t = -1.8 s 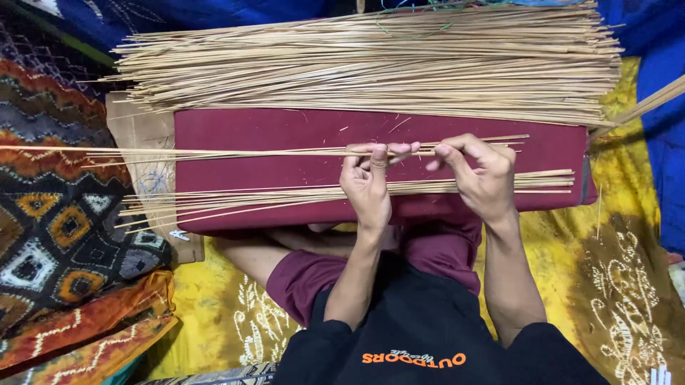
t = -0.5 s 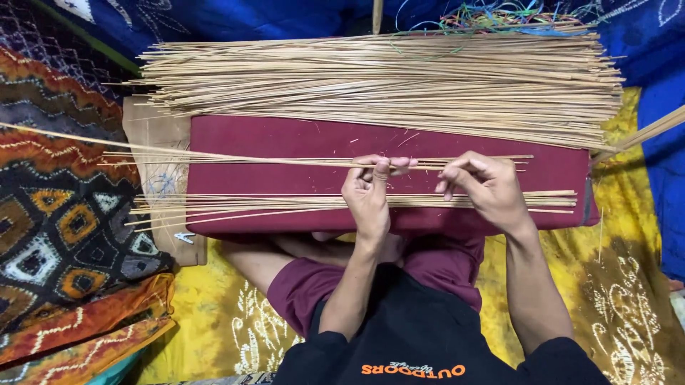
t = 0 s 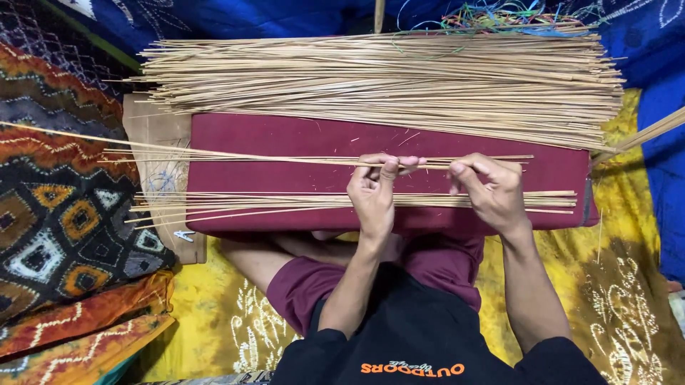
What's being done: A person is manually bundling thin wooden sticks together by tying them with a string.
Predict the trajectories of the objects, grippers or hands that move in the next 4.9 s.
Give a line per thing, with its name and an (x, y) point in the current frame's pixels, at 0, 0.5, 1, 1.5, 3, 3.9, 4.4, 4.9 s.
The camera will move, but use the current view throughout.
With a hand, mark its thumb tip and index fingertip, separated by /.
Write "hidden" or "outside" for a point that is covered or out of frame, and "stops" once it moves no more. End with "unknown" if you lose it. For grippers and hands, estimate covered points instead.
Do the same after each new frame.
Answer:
single thin wooden stick: (230, 154) (232, 146) (231, 140) (230, 151) (268, 158) hidden hidden hidden
left hand: (394, 158)/(397, 161) (400, 159)/(398, 159) (377, 155)/(395, 154) (379, 157)/(386, 153) (388, 168)/(372, 169) (352, 163)/(343, 150) (346, 160)/(343, 152) (339, 152)/(338, 146)
right hand: (451, 162)/(446, 180) (445, 167)/(445, 175) (449, 160)/(458, 184) (437, 167)/(437, 169) (456, 164)/(491, 178) (497, 160)/(510, 158) (465, 172)/(472, 146) (472, 154)/(479, 151)

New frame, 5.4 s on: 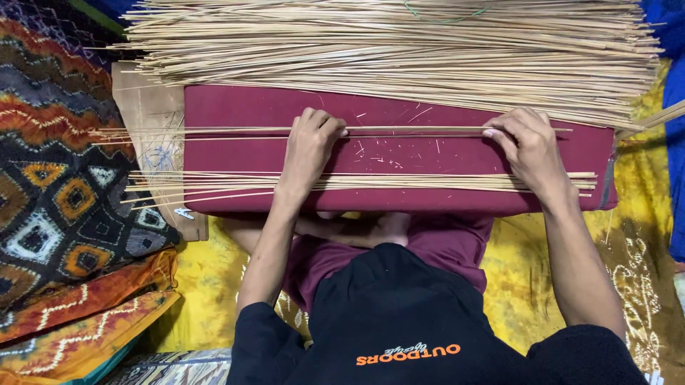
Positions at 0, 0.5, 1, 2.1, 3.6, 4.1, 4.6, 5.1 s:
single thin wooden stick: hidden hidden hidden hidden hidden hidden (388, 87) (406, 83)
left hand: (344, 130)/(343, 125) (343, 132)/(341, 125) (343, 131)/(341, 124) (342, 132)/(344, 123) (293, 90)/(288, 94) (248, 117)/(259, 116) (273, 72)/(289, 88) (237, 82)/(258, 79)
right hand: (486, 135)/(487, 128) (486, 134)/(486, 129) (488, 133)/(487, 128) (489, 131)/(489, 127) (452, 108)/(456, 96) (456, 102)/(458, 100) (492, 71)/(492, 69) (512, 74)/(542, 55)

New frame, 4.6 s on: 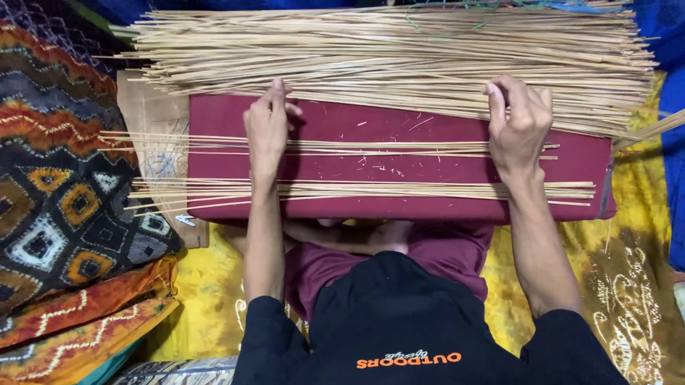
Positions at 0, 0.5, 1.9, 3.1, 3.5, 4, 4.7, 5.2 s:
single thin wooden stick: (391, 96) (408, 92) (519, 179) (526, 172) (534, 162) (534, 153) (522, 179) (526, 171)
left hand: (279, 81)/(294, 96) (245, 91)/(265, 87) (307, 143)/(320, 138) (354, 141)/(362, 151) (383, 154)/(386, 157) (383, 152)/(382, 133) (359, 140)/(371, 142) (361, 147)/(373, 150)
right hand: (491, 82)/(491, 81) (510, 85)/(540, 68) (412, 156)/(400, 159) (438, 152)/(418, 154) (437, 141)/(418, 151) (453, 132)/(433, 142) (429, 155)/(406, 155) (433, 152)/(405, 156)

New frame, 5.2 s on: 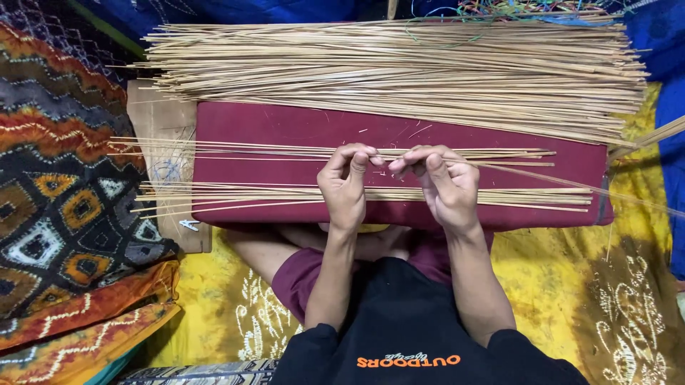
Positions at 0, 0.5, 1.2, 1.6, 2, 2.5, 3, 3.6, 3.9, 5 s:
single thin wooden stick: (527, 174) (531, 158) (532, 166) (526, 188) (530, 170) (530, 173) stops
left hand: (363, 150)/(375, 153) (371, 155)/(381, 154) (370, 156)/(378, 150) (353, 148)/(368, 167) (370, 151)/(380, 153) (367, 150)/(377, 150) (365, 149)/(382, 160) (369, 152)/(378, 152) stops
right hand: (434, 155)/(407, 159) (441, 146)/(415, 153) (438, 149)/(412, 153) (417, 160)/(393, 166) (433, 151)/(408, 155) (431, 150)/(406, 154) (431, 156)/(405, 160) (431, 156)/(405, 161) (432, 157)/(406, 161) (435, 156)/(413, 159)

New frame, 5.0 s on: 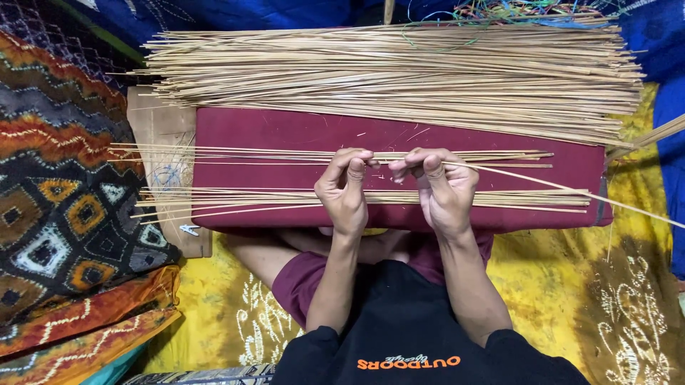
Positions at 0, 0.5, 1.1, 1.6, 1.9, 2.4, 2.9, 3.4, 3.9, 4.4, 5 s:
left hand: (359, 156)/(370, 156) (364, 154)/(374, 152) (354, 152)/(364, 172) (356, 152)/(367, 176) (359, 153)/(370, 176) (371, 161)/(374, 154) (369, 157)/(380, 171) (365, 158)/(375, 161) (360, 152)/(373, 160) (361, 149)/(373, 151) (361, 150)/(371, 151)
right hand: (432, 157)/(410, 161) (433, 156)/(410, 163) (421, 168)/(402, 176) (426, 163)/(405, 171) (429, 162)/(408, 171) (434, 157)/(411, 166) (431, 161)/(408, 170) (428, 161)/(408, 169) (420, 159)/(399, 164) (422, 157)/(402, 157) (422, 158)/(402, 157)

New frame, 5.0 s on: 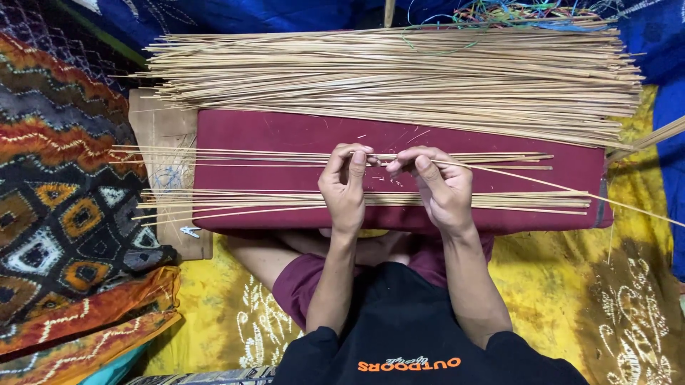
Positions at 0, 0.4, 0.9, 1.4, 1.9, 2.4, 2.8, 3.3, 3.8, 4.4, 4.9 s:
single thin wooden stick: (527, 178) (527, 175) (527, 177) (530, 171) (527, 172) (526, 174) (529, 168) (525, 165) (526, 175) (514, 159) (508, 165)
left hand: (361, 151)/(371, 152) (357, 153)/(366, 154) (358, 151)/(369, 155) (366, 154)/(377, 158) (358, 150)/(379, 157) (343, 146)/(370, 159) (368, 149)/(376, 159) (375, 148)/(382, 147) (363, 150)/(376, 149) (345, 147)/(349, 143) (333, 151)/(334, 151)
right hand: (421, 159)/(402, 157) (429, 156)/(409, 159) (430, 159)/(408, 163) (433, 154)/(412, 161) (425, 154)/(404, 159) (429, 156)/(409, 161) (440, 150)/(419, 156) (443, 148)/(422, 154) (443, 153)/(421, 154) (474, 147)/(450, 154) (453, 155)/(431, 162)

